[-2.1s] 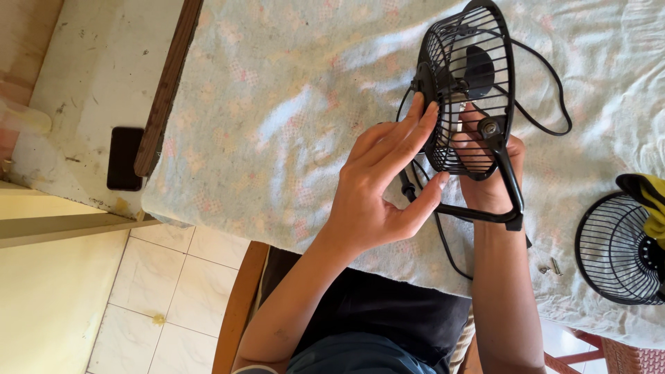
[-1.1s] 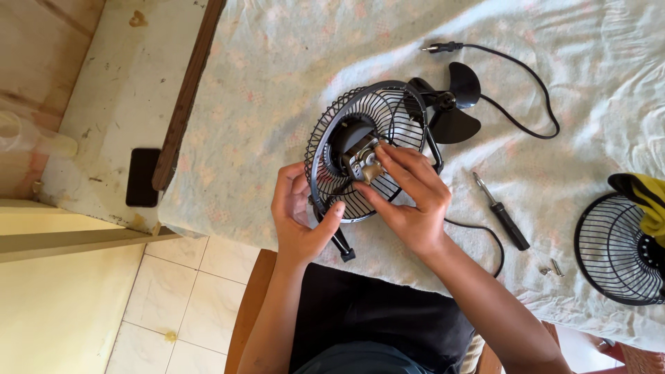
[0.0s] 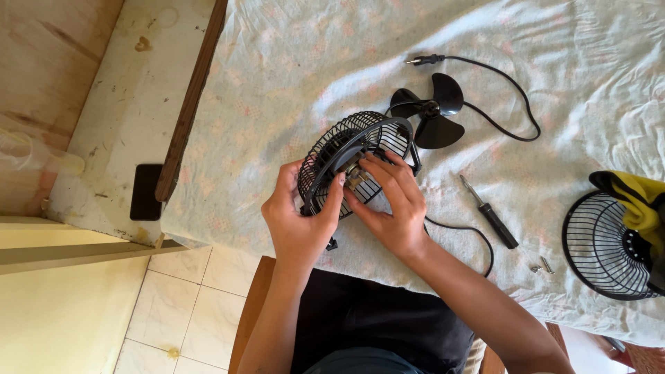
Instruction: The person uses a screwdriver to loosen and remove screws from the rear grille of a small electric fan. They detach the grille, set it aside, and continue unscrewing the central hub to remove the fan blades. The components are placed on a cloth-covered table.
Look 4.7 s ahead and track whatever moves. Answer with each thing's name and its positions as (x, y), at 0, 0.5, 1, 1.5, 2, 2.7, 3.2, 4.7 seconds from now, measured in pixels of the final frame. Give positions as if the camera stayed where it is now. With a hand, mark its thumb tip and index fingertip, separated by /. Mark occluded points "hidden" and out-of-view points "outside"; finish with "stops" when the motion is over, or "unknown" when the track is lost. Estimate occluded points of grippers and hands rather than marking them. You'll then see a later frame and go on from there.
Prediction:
black fan body with rear grille, motor and stand: (351, 161) (352, 169) (357, 175) (354, 180) (350, 177) (359, 174) (354, 170) (354, 171)
long metal screw: hidden hidden hidden (570, 288) (558, 277) (392, 194) (375, 183) (371, 172)
left hand: (340, 175)/(319, 160) (344, 183)/(318, 171) (346, 192)/(319, 182) (346, 192)/(318, 186) (341, 192)/(315, 188) (347, 190)/(321, 182) stops
right hand: (349, 188)/(366, 162) (353, 195)/(367, 166) (491, 241)/(503, 221) (572, 304)/(587, 287) (564, 291)/(572, 283) (410, 199)/(410, 188) (386, 192)/(385, 179) (380, 181)/(382, 167)

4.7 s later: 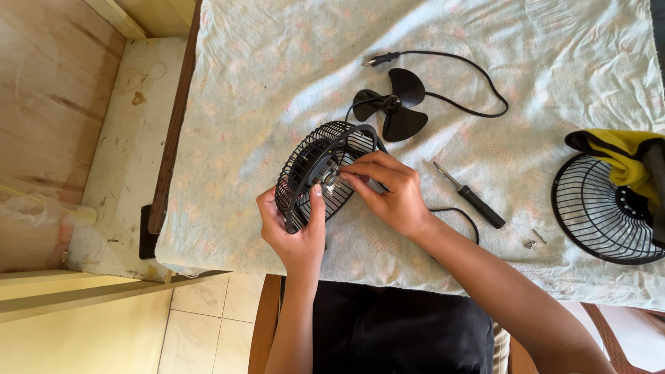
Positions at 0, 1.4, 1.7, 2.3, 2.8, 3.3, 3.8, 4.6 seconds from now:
black-handled screwdriver: (470, 197) (470, 197) (470, 197) (474, 187) (386, 202) stops
right hand: (348, 178)/(347, 164) (347, 179)/(347, 165) (391, 158)/(394, 144) (474, 193)/(481, 179) (394, 210)/(386, 194) (391, 208)/(383, 191) (389, 208)/(384, 190) (390, 209)/(391, 187)

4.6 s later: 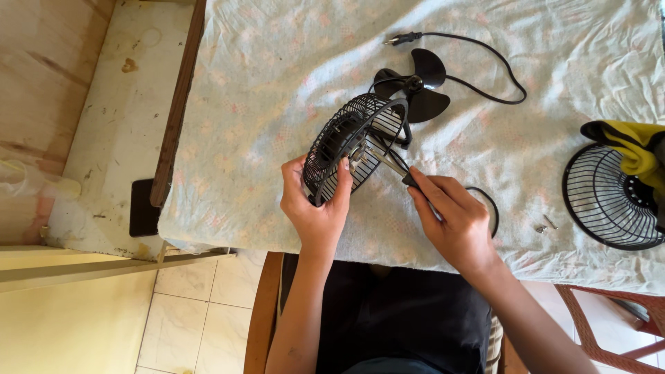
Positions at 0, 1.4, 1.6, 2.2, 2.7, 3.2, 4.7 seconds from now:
right hand: (412, 191)/(416, 169) (409, 186)/(405, 164) (411, 188)/(411, 164) (412, 182)/(410, 166) (405, 189)/(410, 163) (405, 183)/(408, 164) (404, 189)/(368, 157)

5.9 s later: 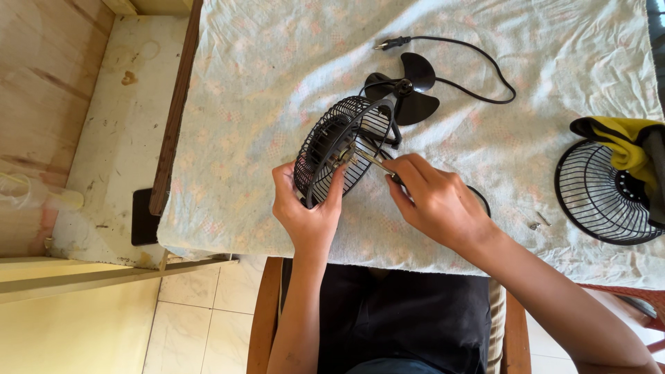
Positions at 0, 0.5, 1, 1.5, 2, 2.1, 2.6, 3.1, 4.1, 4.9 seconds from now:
black-handled screwdriver: (395, 176) (396, 173) (392, 171) (400, 171) (394, 172) (396, 173) (394, 172) (392, 171) (396, 169) (368, 173)
right hand: (390, 180)/(390, 162) (391, 182)/(394, 158) (394, 183)/(392, 163) (391, 181)/(392, 153) (393, 176)/(387, 159) (388, 184)/(390, 162) (388, 179)/(391, 159) (386, 175)/(387, 165) (389, 171)/(387, 169) (339, 177)/(353, 140)

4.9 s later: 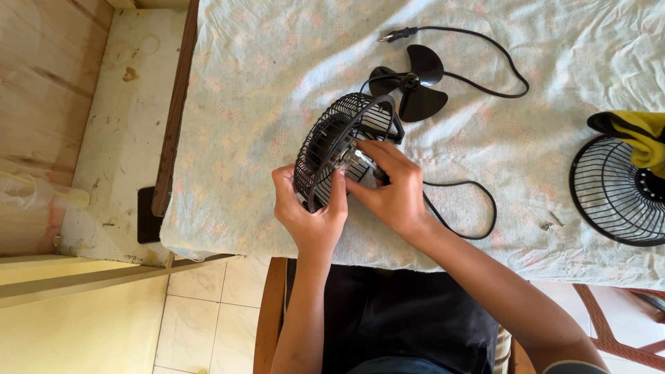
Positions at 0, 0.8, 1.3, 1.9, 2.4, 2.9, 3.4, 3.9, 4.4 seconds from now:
black-handled screwdriver: (376, 171) (381, 173) (387, 172) (386, 171) (383, 168) (380, 167) (395, 163) (398, 175) (397, 176)
left hand: (339, 168)/(310, 169) (326, 175)/(308, 170) (325, 174)/(308, 170) (329, 172)/(308, 168) (338, 169)/(308, 168) stops
right hand: (346, 176)/(361, 138) (342, 175)/(361, 139) (342, 174)/(362, 140) (341, 174)/(360, 143) (343, 173)/(358, 141) (347, 173)/(361, 139) (385, 175)/(382, 152) (394, 181)/(387, 156) (394, 184)/(387, 158)

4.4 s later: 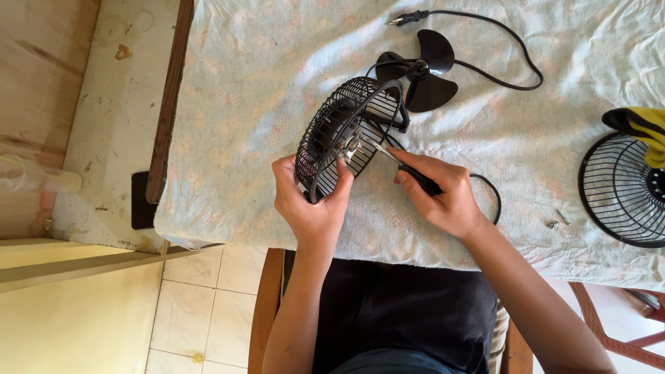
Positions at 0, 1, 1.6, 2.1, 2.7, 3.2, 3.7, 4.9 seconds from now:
right hand: (401, 177)/(395, 149) (409, 169)/(388, 153) (413, 158)/(385, 160) (400, 184)/(398, 157) (406, 169)/(400, 149) (392, 173)/(407, 151) (400, 172)/(411, 153) (401, 168)/(412, 155)

